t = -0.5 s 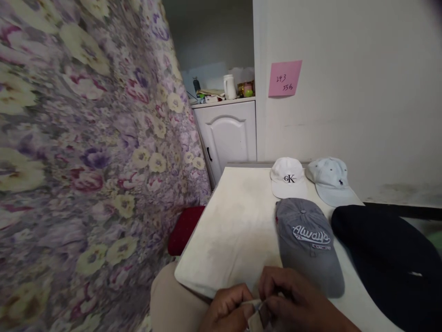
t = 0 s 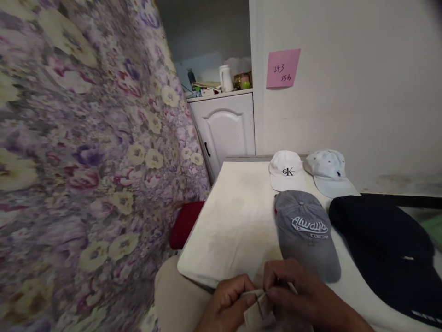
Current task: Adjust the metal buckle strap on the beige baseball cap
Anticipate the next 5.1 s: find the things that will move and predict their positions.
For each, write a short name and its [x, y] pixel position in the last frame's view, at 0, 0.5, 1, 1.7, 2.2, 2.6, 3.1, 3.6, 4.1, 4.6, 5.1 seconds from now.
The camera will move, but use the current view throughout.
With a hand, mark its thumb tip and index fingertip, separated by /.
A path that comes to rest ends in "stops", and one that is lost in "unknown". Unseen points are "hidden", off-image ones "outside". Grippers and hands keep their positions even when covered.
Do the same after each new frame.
beige baseball cap: [260, 315] outside [275, 327] outside outside outside [265, 328] [256, 269] [265, 247] [262, 243] [258, 244]
left hand: [258, 294]/[249, 311] [264, 295]/[253, 314] [268, 291]/[260, 310] [273, 295]/[261, 316] [257, 284]/[256, 315] [253, 294]/[247, 316] [249, 323]/[252, 282] [255, 247]/[255, 225] [254, 238]/[258, 224] [251, 238]/[256, 225] [251, 235]/[253, 229]
right hand: [266, 295]/[274, 307] [268, 295]/[279, 305] [275, 288]/[281, 298] [267, 309]/[273, 304] [267, 304]/[278, 307] [265, 291]/[273, 299] [256, 284]/[261, 293] [256, 230]/[258, 241] [263, 219]/[261, 223] [262, 226]/[258, 225] [256, 234]/[256, 227]

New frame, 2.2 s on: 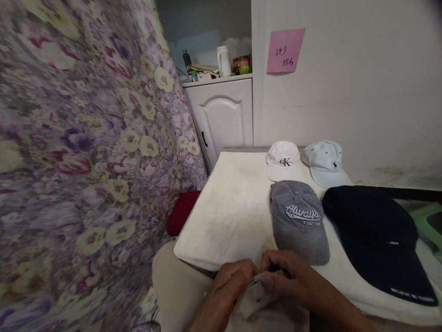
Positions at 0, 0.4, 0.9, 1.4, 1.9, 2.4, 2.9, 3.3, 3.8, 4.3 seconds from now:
beige baseball cap: [266, 312] [260, 309] [256, 303] [249, 250] [258, 231] [256, 228] [252, 228] stops
left hand: [250, 265]/[248, 292] [245, 274]/[239, 294] [240, 299]/[245, 263] [248, 229]/[250, 208] [248, 223]/[252, 210] [245, 223]/[251, 211] [245, 221]/[248, 215] [244, 225]/[249, 214] [243, 223]/[247, 214] [238, 227]/[247, 214]
right hand: [258, 282]/[269, 285] [257, 271]/[265, 278] [249, 264]/[253, 272] [250, 213]/[252, 225] [258, 204]/[256, 209] [257, 213]/[252, 211] [250, 220]/[250, 213] [251, 216]/[253, 215] [250, 217]/[252, 216] [248, 214]/[253, 215]

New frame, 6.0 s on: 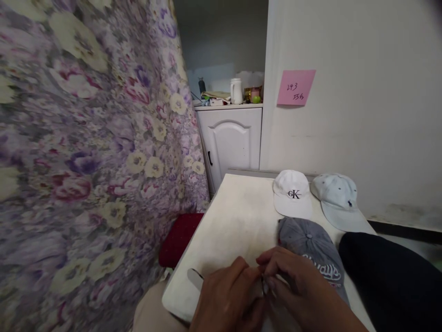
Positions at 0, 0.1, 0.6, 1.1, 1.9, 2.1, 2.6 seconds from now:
beige baseball cap: [269, 315] [272, 316] [277, 317] [274, 314] [260, 323] outside outside
left hand: [250, 297]/[264, 279] [250, 296]/[264, 279] [248, 297]/[262, 286] [253, 297]/[257, 284] [244, 297]/[248, 278] [244, 298]/[248, 300] outside
right hand: [273, 282]/[271, 290] [274, 283]/[272, 290] [268, 291]/[267, 282] [260, 287]/[259, 275] [262, 303]/[252, 280] [262, 322]/[252, 294] outside

